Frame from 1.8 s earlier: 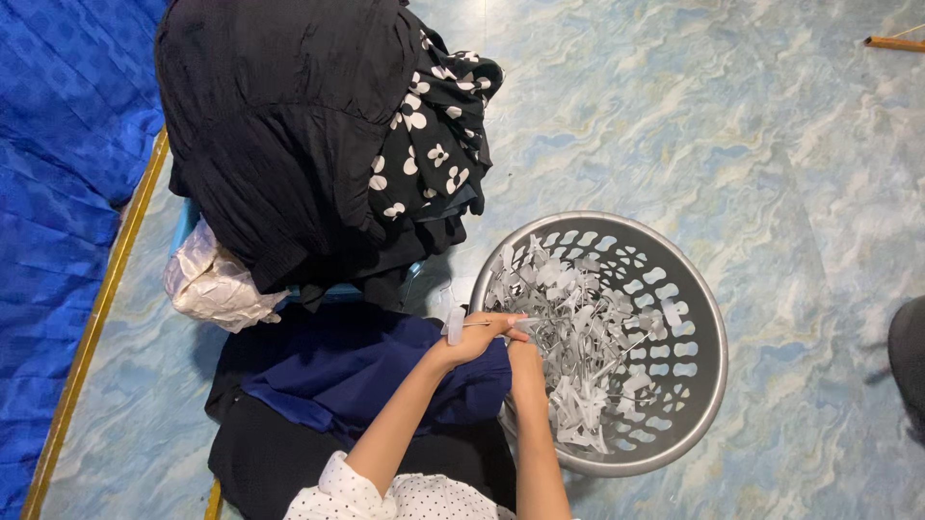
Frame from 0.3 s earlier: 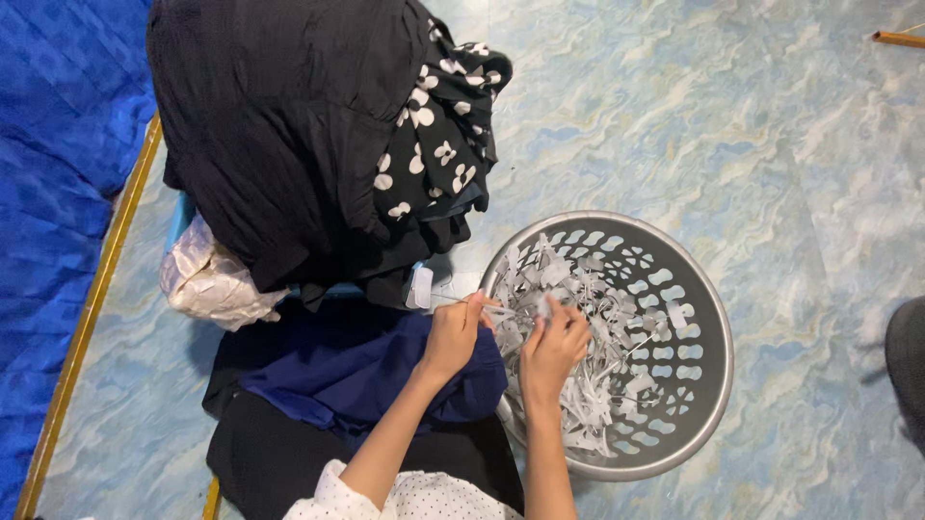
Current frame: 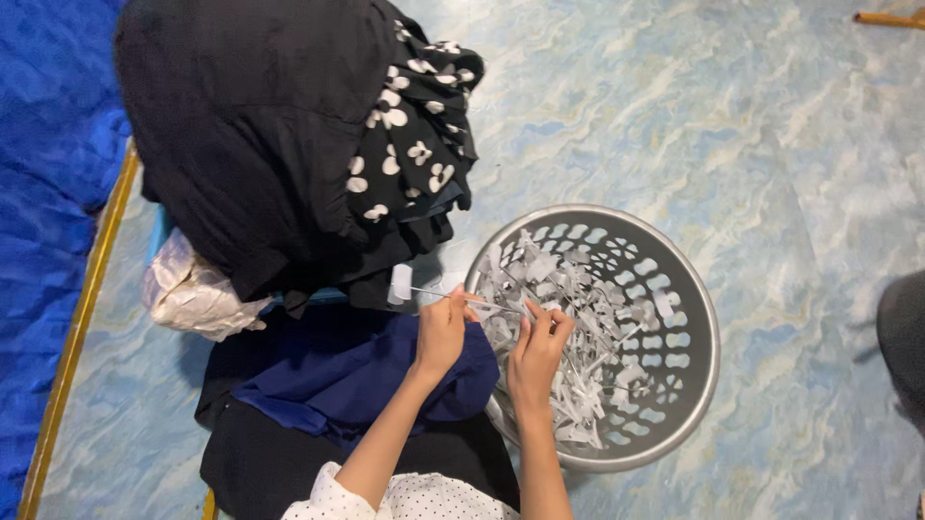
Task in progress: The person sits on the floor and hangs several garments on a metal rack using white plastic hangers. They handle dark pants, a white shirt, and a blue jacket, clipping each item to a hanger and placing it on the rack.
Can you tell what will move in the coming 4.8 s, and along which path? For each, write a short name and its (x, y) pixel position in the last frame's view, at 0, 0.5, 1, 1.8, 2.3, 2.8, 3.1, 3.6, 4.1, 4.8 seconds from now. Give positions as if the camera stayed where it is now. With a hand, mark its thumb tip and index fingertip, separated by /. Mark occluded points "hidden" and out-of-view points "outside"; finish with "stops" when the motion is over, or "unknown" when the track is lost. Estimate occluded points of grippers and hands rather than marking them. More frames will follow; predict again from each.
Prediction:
white clip hanger: (480, 305) (498, 296) (505, 293) (487, 290) (488, 291) (498, 297) (497, 299) (493, 297) (464, 291) (350, 320)
left hand: (460, 287)/(477, 300) (477, 276)/(495, 296) (501, 286)/(512, 304) (461, 272)/(486, 286) (458, 270)/(484, 287) (465, 278)/(492, 293) (469, 281)/(495, 294) (465, 282)/(492, 296) (421, 276)/(454, 287) (282, 323)/(337, 315)
right hand: (525, 320)/(530, 304) (539, 320)/(546, 311) (553, 313)/(559, 299) (543, 323)/(582, 299) (567, 319)/(618, 321) (558, 320)/(640, 327) (550, 317)/(582, 294) (547, 310)/(591, 292) (574, 337)/(592, 334) (355, 350)/(354, 352)

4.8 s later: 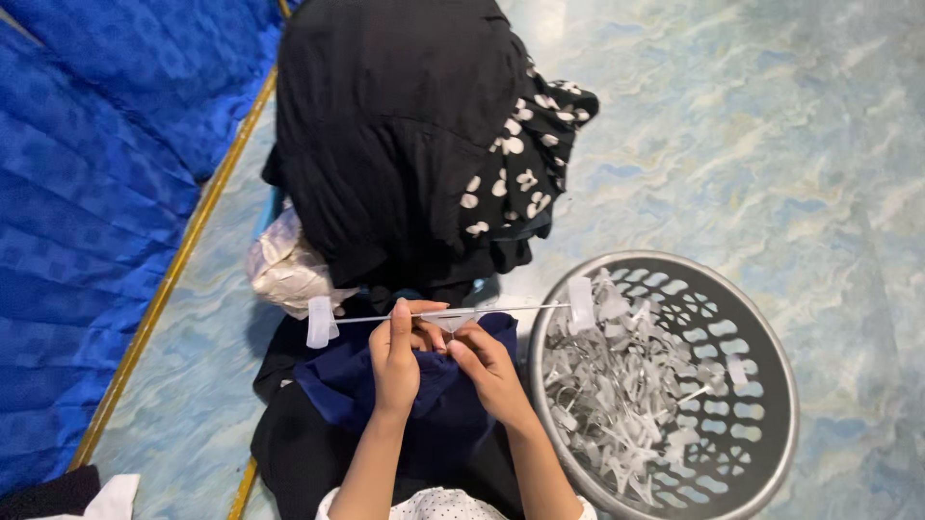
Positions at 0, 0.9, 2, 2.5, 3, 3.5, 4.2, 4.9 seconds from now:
white clip hanger: (452, 315) (443, 309) (365, 359) (352, 340) (394, 343) (411, 344) (433, 348) (445, 360)
navy blue garment: (426, 387) (426, 387) (426, 387) (426, 387) (426, 387) (419, 390) (403, 356) (400, 355)
left hand: (397, 304)/(440, 308) (323, 333)/(348, 320) (344, 336)/(367, 320) (385, 361)/(396, 354) (373, 402)/(371, 359) (362, 378)/(361, 340) (268, 318)/(282, 307) (210, 325)/(235, 309)
right hand: (451, 344)/(447, 345) (445, 324)/(444, 328) (413, 354)/(381, 343) (326, 370)/(340, 304) (382, 347)/(392, 312) (394, 342)/(404, 317) (385, 337)/(411, 309) (427, 310)/(446, 294)

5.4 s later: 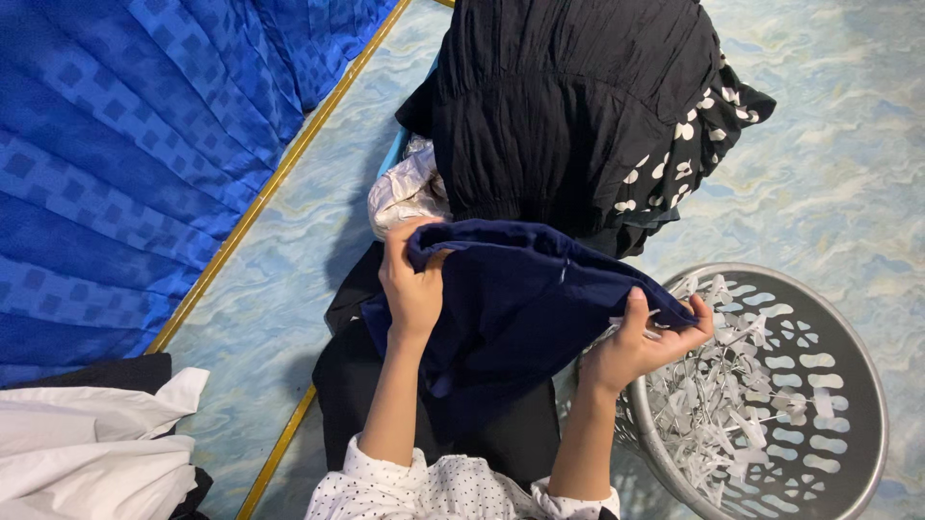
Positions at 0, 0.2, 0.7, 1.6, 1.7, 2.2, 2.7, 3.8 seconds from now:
white clip hanger: (613, 329) (624, 312) (570, 297) (573, 326) (582, 318) (557, 286) (556, 307) (530, 269)
navy blue garment: (506, 311) (511, 305) (488, 333) (483, 338) (482, 341) (485, 322) (492, 323) (515, 311)
left hand: (456, 239)/(424, 222) (459, 248)/(436, 234) (507, 297)/(502, 273) (503, 317)/(494, 288) (507, 320)/(490, 291) (474, 285)/(453, 275) (442, 280)/(429, 274) (485, 267)/(465, 240)
right hand: (641, 288)/(699, 294) (633, 287)/(708, 305) (562, 296)/(598, 261) (529, 318)/(545, 313) (530, 317)/(552, 321) (524, 311)/(546, 299) (577, 286)/(600, 272) (605, 308)/(624, 290)

